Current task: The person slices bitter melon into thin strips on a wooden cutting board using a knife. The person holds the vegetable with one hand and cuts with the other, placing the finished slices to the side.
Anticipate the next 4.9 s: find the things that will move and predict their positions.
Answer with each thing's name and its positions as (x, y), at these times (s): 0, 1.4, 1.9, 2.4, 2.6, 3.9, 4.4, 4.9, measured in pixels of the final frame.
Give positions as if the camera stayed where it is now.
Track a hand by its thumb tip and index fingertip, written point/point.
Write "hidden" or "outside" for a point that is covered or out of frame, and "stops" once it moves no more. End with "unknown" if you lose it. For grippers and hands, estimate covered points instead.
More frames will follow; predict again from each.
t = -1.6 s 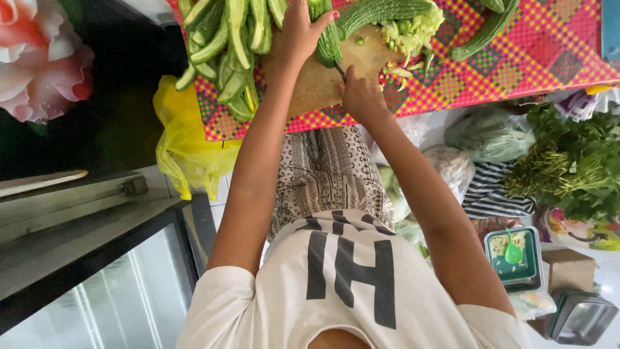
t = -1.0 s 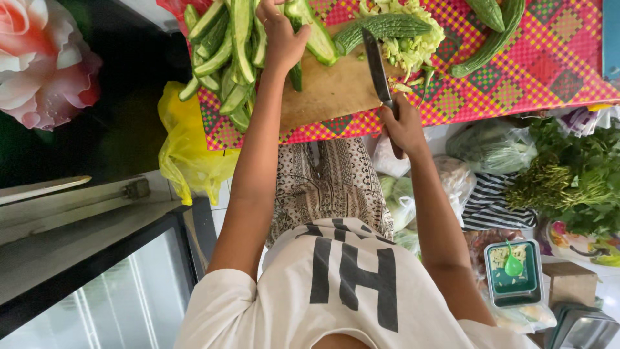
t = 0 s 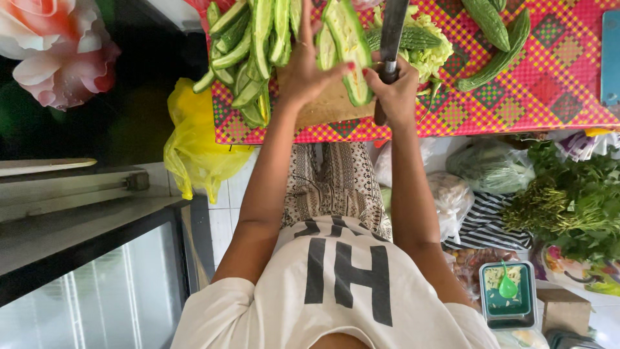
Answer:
kitchen knife with dark handle: (389, 53) (335, 47) (334, 51) (339, 80) (352, 56) (349, 61) (360, 91) (366, 45)
bitter melon half: (350, 51) (306, 4) (312, 11) (308, 27) (317, 25) (318, 18) (334, 22) (361, 48)
left hand: (347, 65)/(309, 1) (293, 18)/(293, 11) (297, 25)/(307, 17) (291, 24)/(305, 16) (289, 0)/outside (292, 0)/outside (309, 11)/(333, 13) (350, 26)/(368, 31)
right hand: (366, 72)/(374, 60) (347, 90)/(348, 59) (353, 95)/(347, 67) (346, 98)/(349, 66) (359, 80)/(360, 50) (355, 85)/(357, 59) (363, 103)/(360, 71) (363, 79)/(376, 41)

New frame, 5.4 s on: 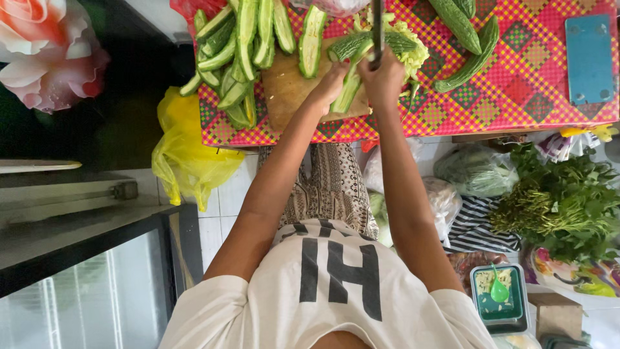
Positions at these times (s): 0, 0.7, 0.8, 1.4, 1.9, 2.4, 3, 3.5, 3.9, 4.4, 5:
kitchen knife with dark handle: (378, 34) (347, 73) (347, 59) (341, 76) (342, 85) (350, 65) (340, 90) (361, 84) (392, 72) (438, 81) (416, 59)
bitter melon half: (351, 78) (334, 56) (336, 53) (329, 39) (324, 41) (332, 46) (320, 38) (336, 50) (357, 53) (389, 69) (370, 91)
left hand: (349, 56)/(359, 60) (317, 26)/(330, 21) (319, 23)/(328, 16) (344, 32)/(330, 21) (349, 42)/(332, 34) (298, 21)/(321, 10) (342, 37)/(327, 30) (315, 16)/(341, 22) (352, 32)/(344, 27) (341, 40)/(335, 19) (362, 102)/(374, 81)
right hand: (366, 55)/(374, 52) (353, 104)/(358, 74) (352, 99)/(357, 69) (347, 99)/(348, 67) (342, 99)/(348, 70) (355, 93)/(361, 66) (343, 101)/(345, 76) (355, 97)/(370, 61) (366, 85)/(374, 87) (408, 92)/(411, 93) (391, 73)/(402, 59)

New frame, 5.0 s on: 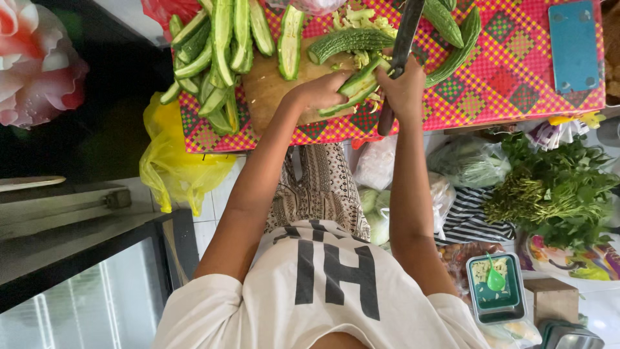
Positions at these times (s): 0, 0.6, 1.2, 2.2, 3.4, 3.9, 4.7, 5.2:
kitchen knife with dark handle: (400, 53) (391, 54) (347, 58) (330, 72) (354, 76) (386, 70) (453, 86) (374, 70)
bitter melon half: (356, 87) (354, 72) (330, 53) (310, 39) (325, 61) (343, 66) (409, 69) (243, 4)
left hand: (350, 99)/(360, 76) (343, 88)/(353, 66) (321, 28)/(330, 20) (336, 39)/(326, 36) (323, 34)/(320, 26) (343, 57)/(319, 19) (345, 27)/(340, 7) (263, 39)/(229, 4)
right hand: (376, 69)/(387, 53) (362, 71)/(392, 52) (349, 89)/(357, 72) (332, 91)/(337, 83) (346, 92)/(354, 87) (357, 91)/(366, 85) (419, 92)/(425, 93) (352, 84)/(354, 75)

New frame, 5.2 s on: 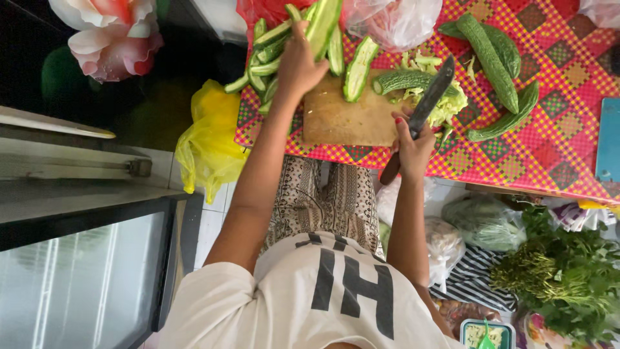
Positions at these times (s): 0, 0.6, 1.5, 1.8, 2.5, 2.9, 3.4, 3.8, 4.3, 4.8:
kitchen knife with dark handle: (423, 111) (418, 129) (435, 113) (439, 107) (380, 99) (377, 96) (374, 94) (369, 109) (375, 87) (374, 102)
bitter melon half: (324, 24) outside (321, 28) stops
bitter melon half: (359, 69) (359, 69) (387, 97) (403, 76) (366, 42) (364, 41) (363, 41) (349, 46) (354, 50) (353, 51)
left hand: (326, 58)/(306, 20) (339, 13)/outside (377, 95)/(403, 94) (373, 55)/(381, 39) (344, 16)/(349, 7) (348, 26)/(354, 38) (348, 25)/(356, 33) (322, 31)/(330, 21) (320, 30)/(329, 23) (321, 32)/(335, 25)
right hand: (399, 119)/(402, 111) (398, 137)/(401, 130) (415, 116)/(417, 110) (405, 107)/(410, 106) (378, 128)/(391, 101) (377, 129)/(388, 101) (375, 130)/(384, 101) (369, 127)/(381, 96) (383, 134)/(383, 104) (376, 131)/(382, 102)

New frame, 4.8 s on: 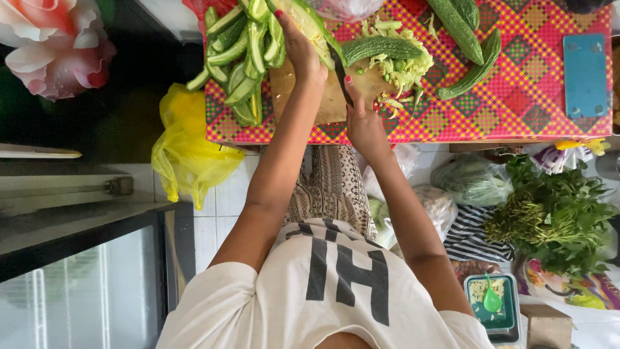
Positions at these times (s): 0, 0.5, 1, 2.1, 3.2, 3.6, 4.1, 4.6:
kitchen knife with dark handle: (342, 80) (349, 98) (343, 78) (344, 88) (366, 96) (364, 72) (379, 73) (368, 79)
bitter melon half: (311, 29) (314, 26) (314, 36) (319, 43) (317, 47) (324, 52) (324, 48) (330, 45)
left hand: (277, 16)/(291, 7) (281, 9)/outside (283, 24)/(293, 15) (283, 25)/(300, 19) (281, 18)/(304, 16) (302, 30)/(326, 29) (344, 79)/(318, 46) (335, 71)/(310, 43)
right hand: (349, 109)/(350, 78) (355, 112)/(353, 78) (349, 110)/(351, 83) (351, 115)/(352, 87) (364, 110)/(375, 70) (344, 87)/(349, 78) (354, 79)/(355, 71) (339, 91)/(347, 82)

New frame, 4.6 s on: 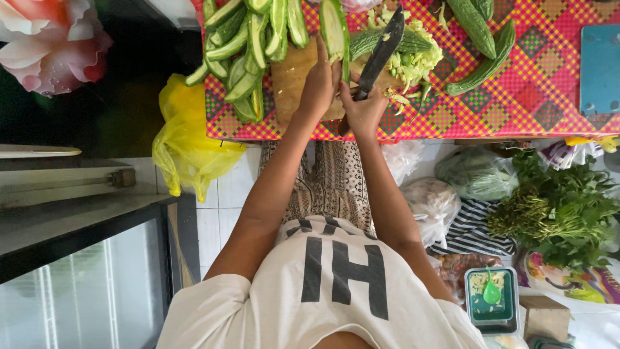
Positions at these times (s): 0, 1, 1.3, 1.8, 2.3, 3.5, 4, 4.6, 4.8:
kitchen knife with dark handle: (373, 70) (417, 58) (414, 52) (389, 45) (373, 43) (329, 85) (326, 67) (329, 72) (332, 85)
bitter melon half: (334, 34) (365, 80) (361, 76) (351, 65) (320, 51) (311, 28) (307, 40) (303, 40) (302, 38)
left hand: (339, 61)/(313, 31) (343, 30)/(336, 7) (361, 65)/(361, 56) (352, 76)/(350, 48) (299, 42)/(306, 30) (294, 40)/(297, 34) (281, 22)/(279, 15) (282, 30)/(292, 36) (284, 33)/(292, 40)
right hand: (343, 83)/(352, 73) (392, 70)/(396, 63) (388, 54)/(397, 48) (369, 52)/(375, 54) (373, 59)/(385, 35) (335, 101)/(340, 70) (337, 94)/(335, 64) (337, 97)/(336, 70) (338, 100)/(338, 72)

